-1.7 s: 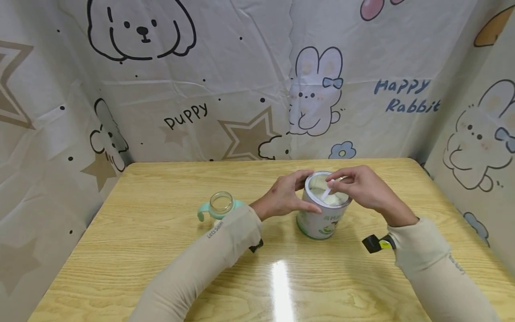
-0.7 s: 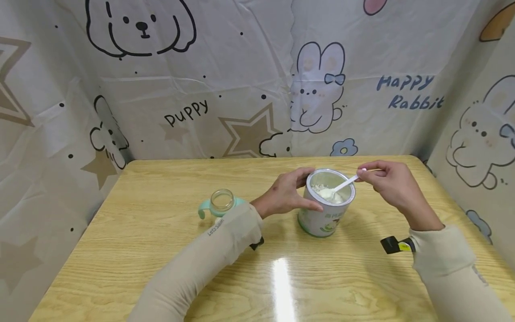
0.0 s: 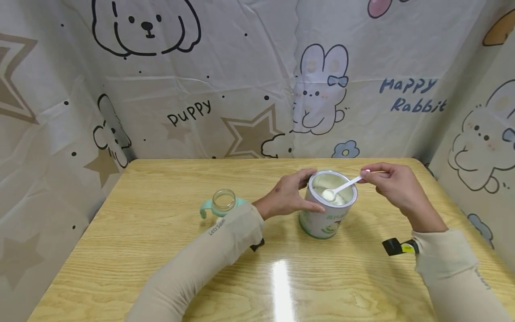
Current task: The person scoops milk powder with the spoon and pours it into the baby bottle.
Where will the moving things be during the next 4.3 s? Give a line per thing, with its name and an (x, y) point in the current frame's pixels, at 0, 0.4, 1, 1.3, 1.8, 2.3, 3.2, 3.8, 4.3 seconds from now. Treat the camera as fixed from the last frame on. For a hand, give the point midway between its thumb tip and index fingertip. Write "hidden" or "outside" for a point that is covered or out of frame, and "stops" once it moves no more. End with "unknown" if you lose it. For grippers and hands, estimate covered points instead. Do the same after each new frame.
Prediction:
white plastic measuring spoon: (345, 185) (347, 180) (347, 173) (345, 172) (335, 170) (324, 169) (301, 168) (288, 169) (280, 170)
left hand: (319, 189) (310, 185) (294, 182) (287, 182) (274, 180) (261, 181) (243, 187) (235, 190) (232, 192)
right hand: (358, 172) (362, 167) (363, 163) (361, 161) (352, 160) (341, 159) (317, 158) (305, 159) (296, 162)

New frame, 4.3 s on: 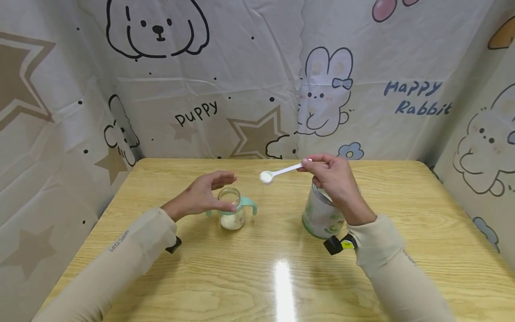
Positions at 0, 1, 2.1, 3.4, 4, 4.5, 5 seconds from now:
white plastic measuring spoon: (284, 170) (263, 176) (245, 188) (245, 191) (261, 175) (277, 169) (302, 165)
left hand: (237, 191) (235, 196) (234, 198) (233, 199) (236, 189) (244, 185) (256, 183)
right hand: (300, 161) (279, 166) (257, 180) (257, 187) (275, 171) (294, 163) (321, 160)

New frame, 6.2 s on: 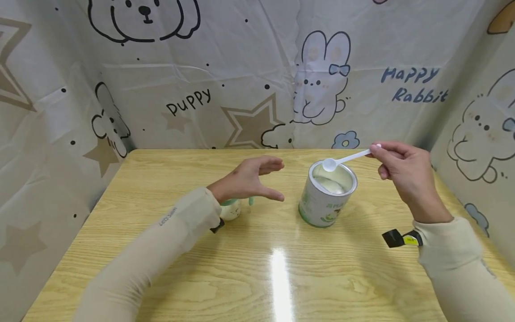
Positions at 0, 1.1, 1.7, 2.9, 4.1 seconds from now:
white plastic measuring spoon: (350, 157) (349, 168) (344, 176) (334, 181) (342, 175)
left hand: (283, 179) (306, 180) (321, 180) stops
right hand: (365, 148) (364, 158) (355, 166) (334, 175) (357, 164)

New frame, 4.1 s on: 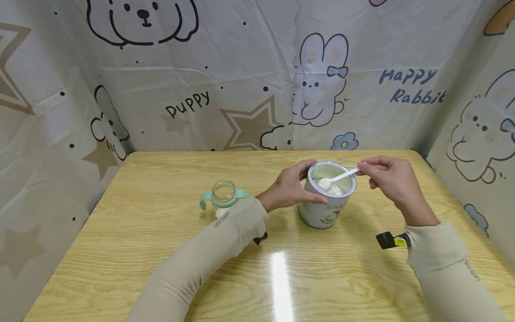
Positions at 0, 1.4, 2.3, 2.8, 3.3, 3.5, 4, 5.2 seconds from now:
white plastic measuring spoon: (340, 176) (344, 170) (341, 159) (329, 155) (317, 154) (311, 153) (295, 153) (254, 166)
left hand: (322, 182) (316, 179) (295, 172) (278, 169) (264, 168) (259, 169) (243, 172) (231, 189)
right hand: (355, 165) (360, 160) (359, 148) (346, 144) (334, 143) (328, 144) (313, 142) (271, 156)

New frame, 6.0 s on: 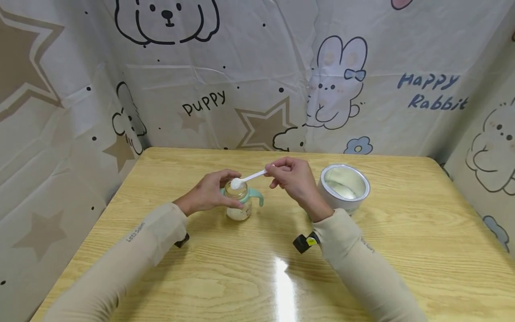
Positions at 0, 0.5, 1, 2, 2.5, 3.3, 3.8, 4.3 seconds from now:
white plastic measuring spoon: (251, 177) (250, 182) (249, 182) (251, 182) (261, 173) (283, 167) (296, 165) (314, 163)
left hand: (243, 189) (243, 189) (243, 190) (243, 191) (242, 183) (248, 177) (254, 175) (261, 174)
right hand: (267, 168) (263, 172) (261, 176) (264, 177) (275, 166) (299, 158) (312, 156) (331, 155)

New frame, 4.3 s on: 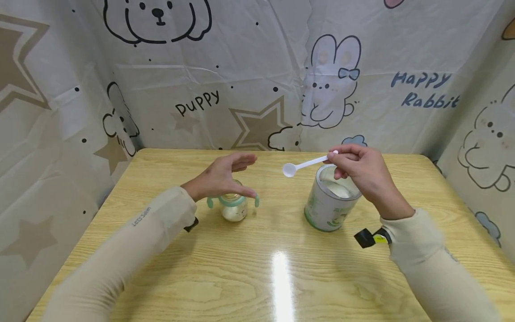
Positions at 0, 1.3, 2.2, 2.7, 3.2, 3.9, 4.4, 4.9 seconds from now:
white plastic measuring spoon: (309, 163) (346, 165) (362, 169) (363, 171) (356, 177) (348, 179) (339, 178) (335, 180)
left hand: (256, 174) (283, 178) (300, 182) (307, 182) (319, 183) (327, 182) stops
right hand: (326, 155) (364, 159) (379, 164) (380, 167) (371, 170) (355, 174) (343, 173) (332, 175)

